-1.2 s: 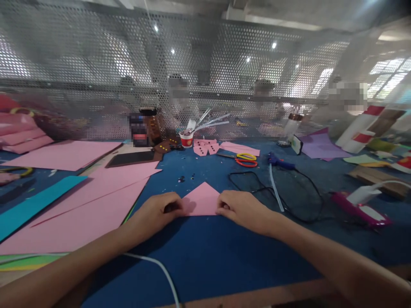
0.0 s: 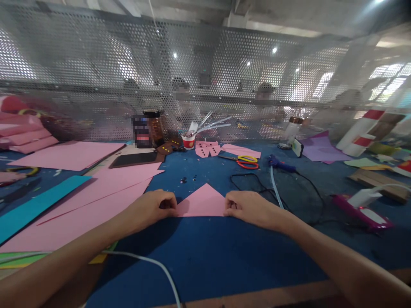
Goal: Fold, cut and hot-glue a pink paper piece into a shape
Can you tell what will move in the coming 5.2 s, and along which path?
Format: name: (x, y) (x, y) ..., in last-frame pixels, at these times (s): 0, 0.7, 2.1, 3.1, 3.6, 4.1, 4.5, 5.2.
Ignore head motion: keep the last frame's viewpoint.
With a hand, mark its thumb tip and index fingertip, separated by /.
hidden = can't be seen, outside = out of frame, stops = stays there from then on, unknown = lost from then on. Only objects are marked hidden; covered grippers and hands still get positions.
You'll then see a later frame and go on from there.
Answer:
left hand: (178, 211)/(174, 212) (176, 211)/(168, 211) (176, 211)/(178, 216) (180, 221)/(194, 216) (180, 223)/(199, 215) (179, 224)/(197, 218) (178, 222)/(196, 218) (175, 221)/(197, 216)
right hand: (227, 213)/(230, 212) (233, 214)/(236, 213) (235, 217)/(240, 211) (235, 217)/(241, 212) (223, 210)/(213, 210) (218, 222)/(201, 216) (219, 220)/(201, 216) (226, 220)/(215, 219)

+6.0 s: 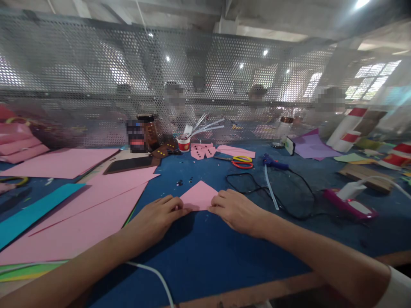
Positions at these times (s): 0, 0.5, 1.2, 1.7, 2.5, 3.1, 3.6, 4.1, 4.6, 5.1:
left hand: (175, 213)/(194, 210) (175, 212)/(195, 209) (173, 212)/(193, 209) (174, 212)/(193, 210) (173, 211)/(193, 209) (177, 211)/(188, 210) (177, 212)/(180, 215) (179, 207)/(177, 209) (179, 207)/(180, 209) (180, 215)/(193, 209)
right hand: (218, 213)/(210, 211) (229, 208)/(224, 212) (224, 203)/(220, 202) (236, 204)/(222, 202) (226, 201)/(220, 198) (220, 207)/(220, 208) (221, 208)/(220, 210) (220, 204)/(221, 206) (220, 204)/(220, 205) (221, 203)/(214, 204)

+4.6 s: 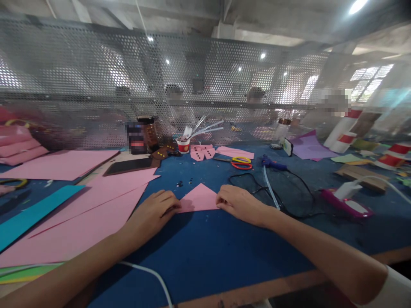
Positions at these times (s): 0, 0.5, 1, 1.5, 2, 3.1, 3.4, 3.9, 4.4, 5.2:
left hand: (179, 207)/(180, 210) (180, 215)/(193, 209) (186, 221)/(196, 210) (184, 221)/(198, 208) (189, 215)/(196, 212) (190, 208)/(188, 209) (187, 209)/(185, 207) (180, 211)/(176, 210) (170, 213)/(165, 211) (161, 213)/(154, 209)
right hand: (219, 204)/(220, 206) (221, 203)/(213, 205) (222, 206)/(199, 208) (224, 207)/(203, 211) (212, 204)/(211, 204) (221, 205)/(217, 204) (224, 205)/(219, 203) (229, 206)/(221, 204) (233, 206)/(223, 205) (239, 207)/(225, 205)

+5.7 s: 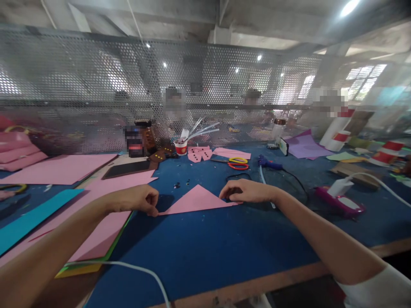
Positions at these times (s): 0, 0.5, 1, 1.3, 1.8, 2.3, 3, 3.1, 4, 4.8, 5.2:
pink paper triangle: (198, 200) (197, 199) (199, 198) (198, 197) (201, 212) (198, 211) (202, 208) (203, 209) (203, 212) (203, 213) (201, 210)
blue hot glue gun: (268, 164) (268, 164) (268, 164) (268, 164) (268, 164) (268, 164) (268, 164) (268, 164) (264, 162) (270, 150) (234, 161)
left hand: (158, 214)/(151, 210) (165, 205)/(152, 206) (187, 208)/(187, 210) (184, 203)/(184, 206) (178, 199)/(186, 196) (192, 196)/(189, 191) (196, 209)/(187, 204) (195, 209)/(187, 204) (197, 212)/(190, 209) (195, 212)/(192, 214) (193, 211)/(198, 212)
right hand: (232, 200)/(221, 200) (218, 206)/(216, 208) (217, 205)/(216, 207) (216, 205)/(213, 205) (217, 189)/(214, 181) (210, 198)/(207, 188) (214, 196)/(210, 188) (214, 196)/(211, 190) (268, 164)/(270, 159) (266, 153)/(268, 150) (225, 172)/(224, 173)

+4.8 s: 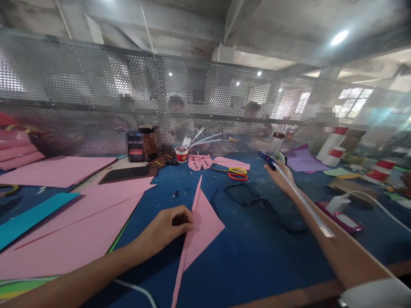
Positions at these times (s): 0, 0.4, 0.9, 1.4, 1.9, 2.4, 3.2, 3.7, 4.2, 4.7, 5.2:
pink paper triangle: (202, 225) (200, 222) (198, 224) (197, 222) (196, 226) (195, 230) (194, 231) (194, 232) stops
blue hot glue gun: (270, 163) (235, 173) (223, 193) (219, 198) (215, 202) (213, 208) (209, 211) (208, 212) (208, 214) (207, 218) (206, 221)
left hand: (195, 224)/(191, 226) (192, 223)/(197, 223) (187, 223)/(190, 225) (183, 226)/(184, 223) (184, 237)/(185, 239) (183, 234)/(186, 232) (179, 237)/(177, 238) (178, 238)/(178, 238) (180, 237)/(178, 238) (183, 240)/(178, 238) (188, 244)/(178, 238)
right hand: (266, 165)/(267, 163) (226, 184)/(225, 185) (217, 203)/(217, 204) (213, 211)/(212, 208) (212, 215)/(212, 215) (213, 220)/(214, 216) (208, 222)/(217, 219) (207, 224)/(217, 220) (208, 226)/(218, 221) (207, 231)/(218, 225) (206, 235)/(216, 229)

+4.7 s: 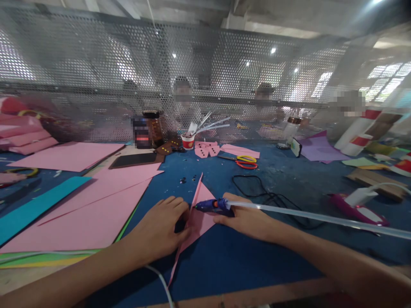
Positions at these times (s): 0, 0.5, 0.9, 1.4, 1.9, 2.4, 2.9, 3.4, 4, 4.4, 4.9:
pink paper triangle: (200, 220) (200, 221) (200, 223) (202, 217) (205, 211) (205, 212) stops
blue hot glue gun: (215, 206) (214, 209) (214, 211) (223, 199) (246, 164) (278, 161) (278, 164) (285, 168) stops
left hand: (190, 225)/(185, 223) (196, 230)/(186, 223) (197, 233)/(185, 224) (199, 233)/(185, 223) (197, 226)/(185, 222) (192, 221)/(184, 221) (184, 208)/(189, 212) (186, 205)/(197, 200) (190, 211)/(198, 197) (191, 213)/(199, 199) (190, 214)/(198, 199)
right hand: (214, 218)/(225, 213) (214, 222)/(224, 216) (214, 225)/(222, 218) (219, 213)/(214, 208) (239, 173)/(241, 173) (279, 165)/(285, 161) (275, 165)/(276, 160) (224, 215)/(214, 217) stops

